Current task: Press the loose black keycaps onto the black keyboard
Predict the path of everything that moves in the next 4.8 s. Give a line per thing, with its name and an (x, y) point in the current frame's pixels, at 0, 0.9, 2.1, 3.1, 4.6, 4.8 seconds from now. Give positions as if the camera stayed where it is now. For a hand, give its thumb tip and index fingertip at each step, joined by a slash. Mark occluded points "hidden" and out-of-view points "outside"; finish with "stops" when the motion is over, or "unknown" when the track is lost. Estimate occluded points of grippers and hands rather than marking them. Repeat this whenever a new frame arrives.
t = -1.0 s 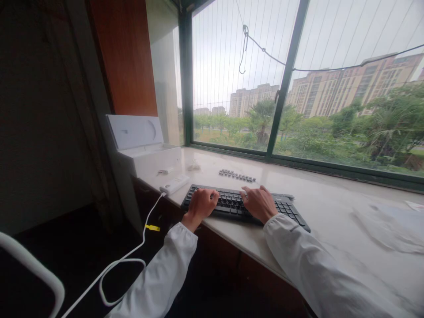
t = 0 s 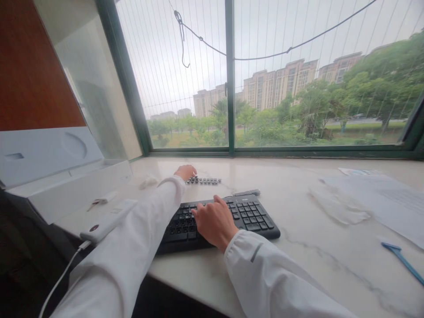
small black keycap: (195, 176) (181, 192) (168, 218) (168, 217) (166, 224) (167, 223)
left hand: (195, 176)/(196, 175) (181, 194)/(183, 191) (169, 220)/(172, 215) (164, 225)/(166, 213) (167, 227)/(171, 217) (168, 227)/(172, 217)
right hand: (195, 209)/(203, 218) (188, 214)/(197, 221) (179, 227)/(187, 233) stops

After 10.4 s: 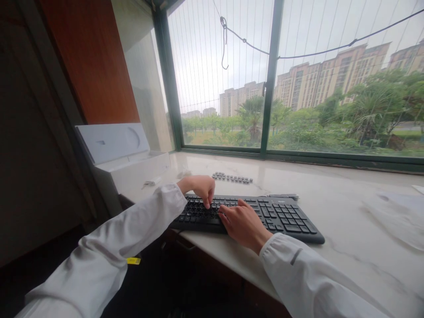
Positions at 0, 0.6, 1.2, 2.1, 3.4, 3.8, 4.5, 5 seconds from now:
small black keycap: (209, 206) (210, 204) (210, 204) (211, 204) (212, 205) (212, 204) (210, 205) (219, 203)
left hand: (209, 209)/(210, 203) (209, 208)/(210, 202) (209, 207)/(210, 202) (208, 207)/(212, 204) (210, 207)/(210, 203) (210, 206)/(210, 202) (210, 207)/(206, 197) (212, 191)/(206, 185)

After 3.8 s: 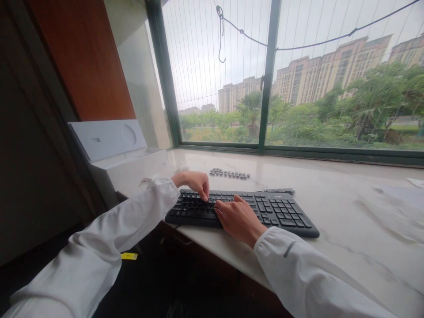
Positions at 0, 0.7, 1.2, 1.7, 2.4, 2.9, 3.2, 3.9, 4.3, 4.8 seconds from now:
small black keycap: (221, 170) (221, 170) (221, 170) (221, 170) (223, 169) (226, 164) (218, 174) (201, 199) stops
left hand: (206, 201)/(207, 198) (206, 203)/(202, 193) (208, 187)/(203, 181) (210, 168)/(208, 167) (222, 169)/(222, 168) (227, 166)/(226, 164) (218, 177)/(219, 176) (202, 202)/(203, 199) stops
right hand: (217, 209)/(220, 212) (218, 208)/(221, 214) (218, 208)/(221, 212) (226, 195)/(231, 202) (229, 197)/(232, 205) (228, 196)/(232, 204) (223, 200)/(226, 206) (216, 208)/(221, 215) stops

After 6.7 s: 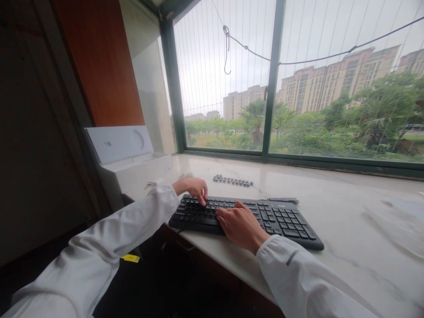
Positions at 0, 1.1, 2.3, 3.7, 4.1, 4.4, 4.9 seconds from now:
small black keycap: (204, 205) (204, 206) (213, 202) hidden hidden hidden hidden
small black keycap: (220, 177) (220, 177) (219, 174) (230, 165) (190, 204) (184, 205) (187, 204)
left hand: (204, 207)/(204, 201) (203, 211)/(203, 204) (218, 172)/(220, 173) (229, 166)/(231, 165) (193, 204)/(194, 202) (187, 206)/(189, 204) (187, 202)/(189, 199)
right hand: (220, 215)/(223, 221) (219, 215)/(221, 219) (222, 216)/(223, 221) (221, 214)/(219, 217) (220, 210)/(219, 210) (198, 201)/(201, 202) (192, 204)/(194, 202)

